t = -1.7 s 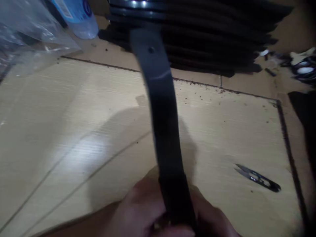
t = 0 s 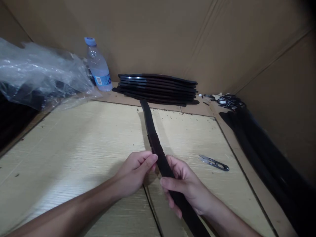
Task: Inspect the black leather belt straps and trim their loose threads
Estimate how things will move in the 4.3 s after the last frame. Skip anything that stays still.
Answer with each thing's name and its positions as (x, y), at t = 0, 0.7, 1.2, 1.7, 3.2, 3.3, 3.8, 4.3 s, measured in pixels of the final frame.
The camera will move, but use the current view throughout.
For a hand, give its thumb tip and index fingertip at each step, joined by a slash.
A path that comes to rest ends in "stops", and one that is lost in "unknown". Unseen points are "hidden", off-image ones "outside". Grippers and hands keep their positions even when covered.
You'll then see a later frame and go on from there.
black strap with brown wrapped section: (168, 176) (165, 172) (167, 169) (172, 175) (180, 189) (182, 189) (184, 194) (179, 187)
thin brown cord: (150, 204) (148, 201) (146, 203) (148, 216) outside outside outside outside
left hand: (157, 156)/(152, 172) (156, 156)/(156, 166) (159, 158)/(157, 171) (166, 163)/(167, 173) (169, 164)/(164, 173) (171, 168)/(167, 175) (173, 176)/(173, 174) (161, 164)/(155, 173)
right hand: (161, 182)/(164, 173) (163, 172)/(160, 169) (169, 158)/(169, 168) (172, 158)/(171, 167) (178, 163)/(172, 176) (178, 164)/(171, 174) (177, 167)/(170, 175) (178, 174)/(173, 174)

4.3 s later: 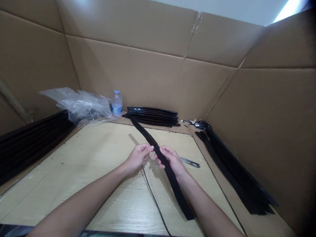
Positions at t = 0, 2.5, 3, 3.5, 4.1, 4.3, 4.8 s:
black strap with brown wrapped section: (162, 158) (151, 157) (152, 152) (154, 152) stops
thin brown cord: (153, 196) (148, 185) (148, 177) (144, 168) (143, 162) (144, 164) (143, 168)
left hand: (153, 146)/(150, 154) (149, 144)/(145, 150) (148, 139)/(145, 145) (147, 144)/(146, 149) (149, 147)/(150, 149) (151, 148)/(151, 148) (150, 148)/(145, 153)

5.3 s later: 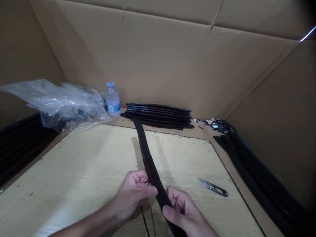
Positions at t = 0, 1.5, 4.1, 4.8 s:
thin brown cord: (145, 221) (144, 217) (143, 208) (145, 224)
left hand: (161, 191)/(161, 183) (161, 188)/(154, 187) (158, 181)/(152, 191) (161, 189)/(157, 189)
right hand: (166, 210)/(172, 211) (169, 185)/(169, 198) (169, 188)/(170, 197) (164, 195)/(159, 190)

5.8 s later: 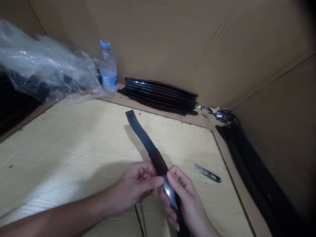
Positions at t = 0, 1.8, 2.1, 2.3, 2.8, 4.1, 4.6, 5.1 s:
black strap with brown wrapped section: (167, 186) (162, 188) (162, 187) (167, 188) (247, 140) (247, 35) (222, 61) (207, 71)
thin brown cord: (139, 221) hidden hidden (141, 220) hidden (213, 148) (186, 137) (175, 139)
right hand: (167, 172)/(167, 184) (157, 211)/(161, 186) (156, 203)/(162, 190) (162, 188)/(170, 188) unknown

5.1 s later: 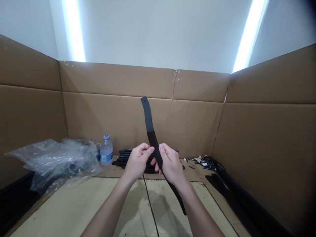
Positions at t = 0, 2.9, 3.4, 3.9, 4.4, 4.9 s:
black strap with brown wrapped section: (158, 155) (155, 157) (159, 163) (160, 160) (154, 151) (158, 161)
left hand: (155, 147)/(153, 154) (155, 147)/(157, 149) (154, 147)/(155, 153) (158, 154)/(152, 154) (151, 147)/(147, 152) (152, 149)/(151, 155)

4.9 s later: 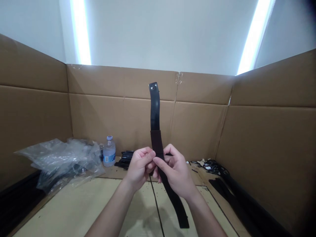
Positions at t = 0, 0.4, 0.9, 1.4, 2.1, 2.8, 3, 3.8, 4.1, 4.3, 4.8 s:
black strap with brown wrapped section: (161, 163) (161, 159) (159, 155) (162, 154) (165, 157) (161, 155) stops
left hand: (155, 151)/(154, 157) (157, 151)/(156, 157) (150, 143)/(148, 155) (156, 147)/(156, 152) (161, 153)/(156, 157) (161, 151)/(156, 151) (162, 153)/(157, 153) (157, 150)/(157, 153) (156, 149)/(156, 153) (157, 150)/(156, 155) (154, 148)/(152, 154)
right hand: (157, 157)/(161, 158) (162, 152)/(167, 161) (159, 153)/(159, 153) (159, 155)/(159, 147) (164, 150)/(165, 160) (156, 161)/(157, 146) (154, 163)/(155, 151) (160, 158)/(159, 148) (159, 155)/(159, 148) (164, 151)/(158, 156) (165, 150)/(155, 159)

